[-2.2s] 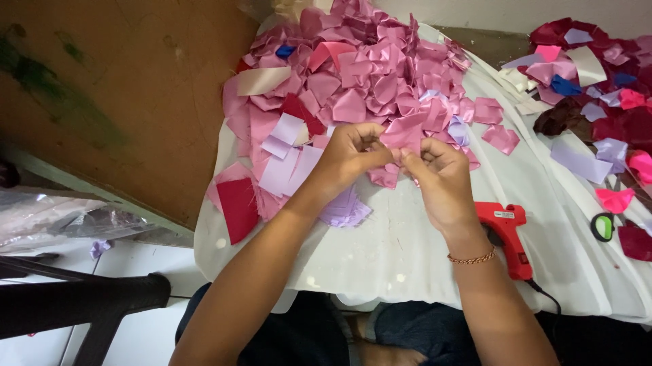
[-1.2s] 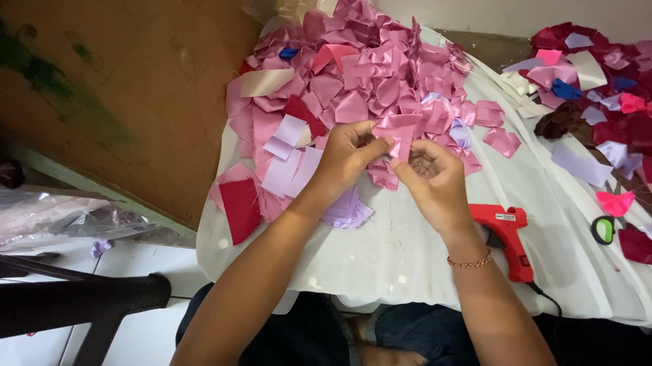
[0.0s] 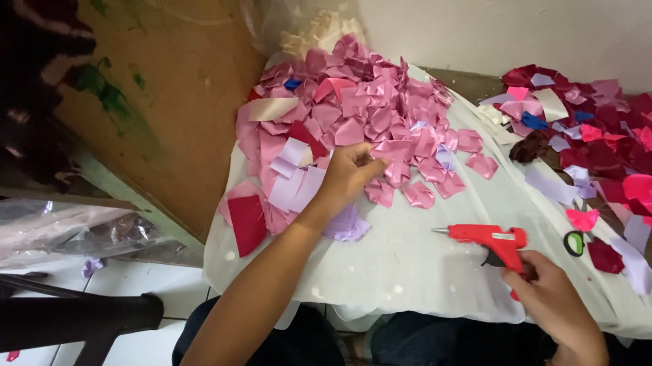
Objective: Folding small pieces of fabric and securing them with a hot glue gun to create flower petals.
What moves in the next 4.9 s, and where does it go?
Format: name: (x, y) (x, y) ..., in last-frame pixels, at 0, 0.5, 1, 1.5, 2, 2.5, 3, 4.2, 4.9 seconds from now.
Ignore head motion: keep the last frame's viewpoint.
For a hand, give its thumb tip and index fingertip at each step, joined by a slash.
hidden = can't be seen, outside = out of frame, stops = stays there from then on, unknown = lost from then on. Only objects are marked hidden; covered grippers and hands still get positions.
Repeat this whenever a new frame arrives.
folded pink satin petal: (393, 159) (393, 164) (397, 169) (399, 171) (399, 170) (398, 169) (390, 159) (386, 149) (401, 161)
red hot glue gun: (499, 244) (495, 227) (460, 220) (456, 221) (458, 223) (485, 224) (509, 246) (512, 239) (512, 239)
left hand: (387, 161)/(366, 172) (388, 168)/(363, 176) (395, 171)/(382, 181) (397, 177)/(386, 182) (398, 176)/(386, 183) (396, 172)/(389, 179) (387, 161)/(370, 174) (377, 163)/(376, 164) (392, 171)/(391, 170)
right hand: (504, 271)/(500, 266) (475, 235)/(462, 236) (445, 225)/(436, 240) (440, 227)/(433, 241) (439, 228)/(439, 247) (470, 228)/(454, 245) (516, 236)/(506, 263) (388, 165)/(391, 167) (396, 179)/(434, 140)

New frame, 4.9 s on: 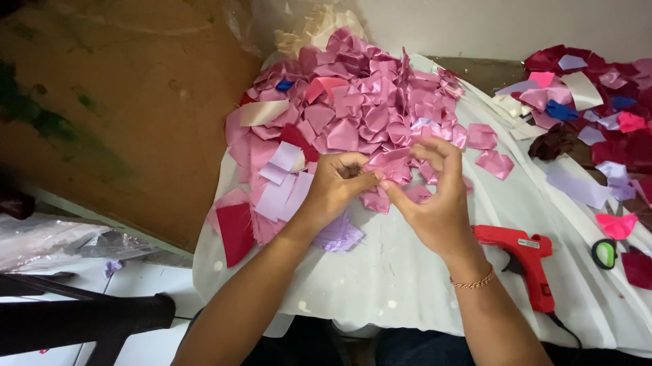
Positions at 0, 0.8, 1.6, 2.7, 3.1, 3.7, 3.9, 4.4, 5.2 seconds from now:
left hand: (383, 176)/(381, 175) (383, 181)/(380, 181) (384, 185)/(383, 184) (385, 190)/(382, 188) (390, 195)/(385, 195) (382, 197)/(382, 191) (384, 194)/(383, 191) (380, 193)/(380, 193) (382, 177)/(384, 177)
right hand: (384, 186)/(424, 142) (384, 192)/(415, 137) (385, 192)/(414, 138) (384, 193)/(411, 133) (388, 197)/(406, 138) (385, 204)/(403, 146) (391, 199)/(403, 146) (400, 184)/(398, 171) (406, 176)/(403, 176)

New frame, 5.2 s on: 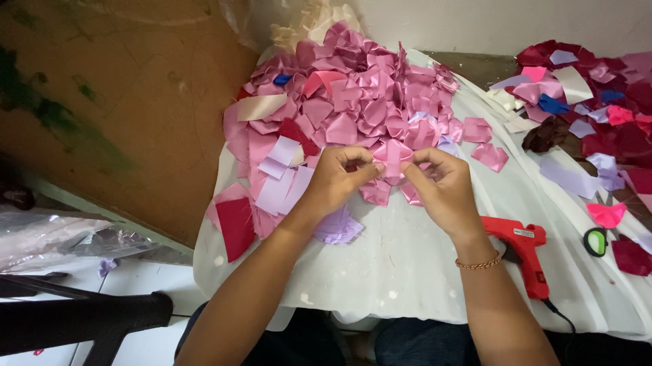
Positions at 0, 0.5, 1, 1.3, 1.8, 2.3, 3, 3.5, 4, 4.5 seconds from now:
folded pink satin petal: (392, 160) (395, 159) (394, 160) (378, 143) (376, 139) (373, 135) (349, 120) (362, 129) (364, 129) (356, 124)
left hand: (382, 169)/(384, 170) (388, 170)/(384, 172) (383, 167)/(378, 170) (366, 152)/(363, 154) (368, 149)/(369, 150) (364, 147)/(366, 147) (341, 132)/(345, 133) (354, 140)/(356, 140) (357, 142)/(356, 144) (347, 135)/(350, 138)
right hand: (405, 169)/(402, 169) (408, 169)/(403, 169) (380, 184)/(379, 182) (380, 185)/(390, 176) (374, 178)/(392, 163) (369, 178)/(375, 178) (383, 172)/(381, 171) (394, 165)/(395, 155) (376, 176)/(376, 182) (407, 156)/(406, 163)

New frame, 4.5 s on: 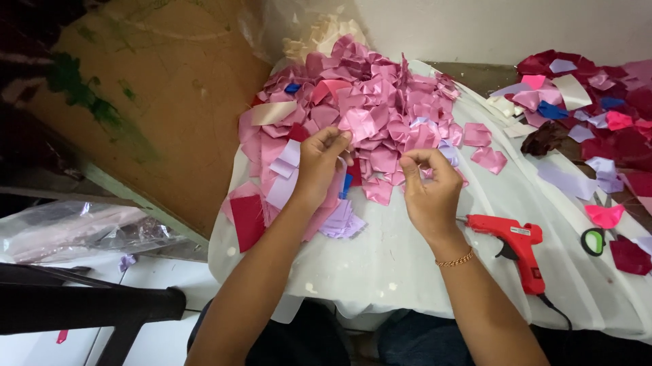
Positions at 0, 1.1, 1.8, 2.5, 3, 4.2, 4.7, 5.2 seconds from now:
folded pink satin petal: (358, 125) (380, 146) (388, 151) (374, 136) (376, 132) (334, 111) stops
left hand: (349, 135)/(353, 137) (370, 153)/(371, 151) (378, 156)/(380, 156) (362, 141)/(365, 147) (366, 142)/(366, 139) (320, 122)/(318, 124) (311, 128)/(313, 131) (330, 154)/(333, 146)
right hand: (403, 152)/(403, 160) (373, 167)/(379, 169) (383, 166)/(387, 171) (367, 175)/(369, 175) (358, 188)/(361, 188) (373, 166)/(385, 181) (423, 303)/(411, 311) unknown

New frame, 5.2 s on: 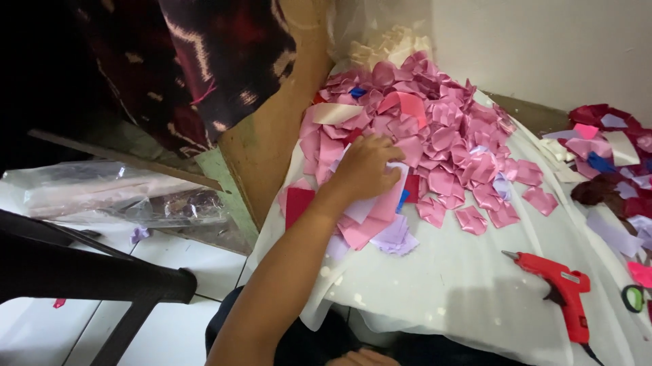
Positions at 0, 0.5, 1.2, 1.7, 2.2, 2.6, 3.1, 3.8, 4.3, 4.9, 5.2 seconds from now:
pink satin rectangle: (387, 201) (392, 191) (427, 185) (441, 190) (440, 191) (437, 197) (440, 198) (437, 204) (442, 206) stops
left hand: (398, 169)/(402, 161) (394, 171)/(395, 170) (434, 158)/(432, 164) (436, 164)/(442, 167) (441, 181)/(441, 179) (433, 179)/(438, 178) (440, 183)/(441, 178) (439, 188)/(440, 186) (443, 188)/(444, 186) (440, 189)/(441, 190) (441, 190)/(443, 192)

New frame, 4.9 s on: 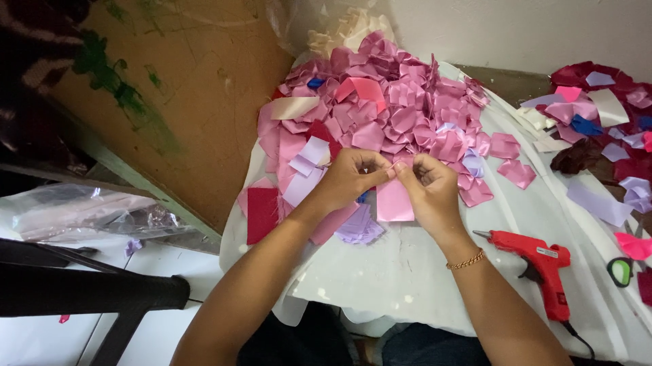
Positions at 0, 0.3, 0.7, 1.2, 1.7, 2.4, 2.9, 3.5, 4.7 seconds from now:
red hot glue gun: (541, 259) (541, 259) (541, 259) (541, 259) (537, 265) (568, 269) (476, 145) (474, 165) (448, 190)
pink satin rectangle: (394, 194) (396, 194) (395, 191) (394, 183) (395, 188) (393, 179) (381, 162) (378, 162) (389, 174)
left hand: (392, 175)/(393, 176) (393, 176)/(396, 177) (388, 172)/(393, 170) (386, 166)/(388, 165) (391, 167)/(392, 169) (387, 160)/(385, 167) (373, 151)/(376, 151) (369, 144)/(370, 142) (378, 155)/(382, 151)
right hand: (401, 167)/(401, 176) (400, 166)/(400, 177) (403, 166)/(406, 164) (509, 143)/(506, 157) (530, 283)/(556, 285) (538, 284)/(521, 276) (453, 167)/(449, 156) (472, 173)/(448, 171) (443, 198)/(433, 207)

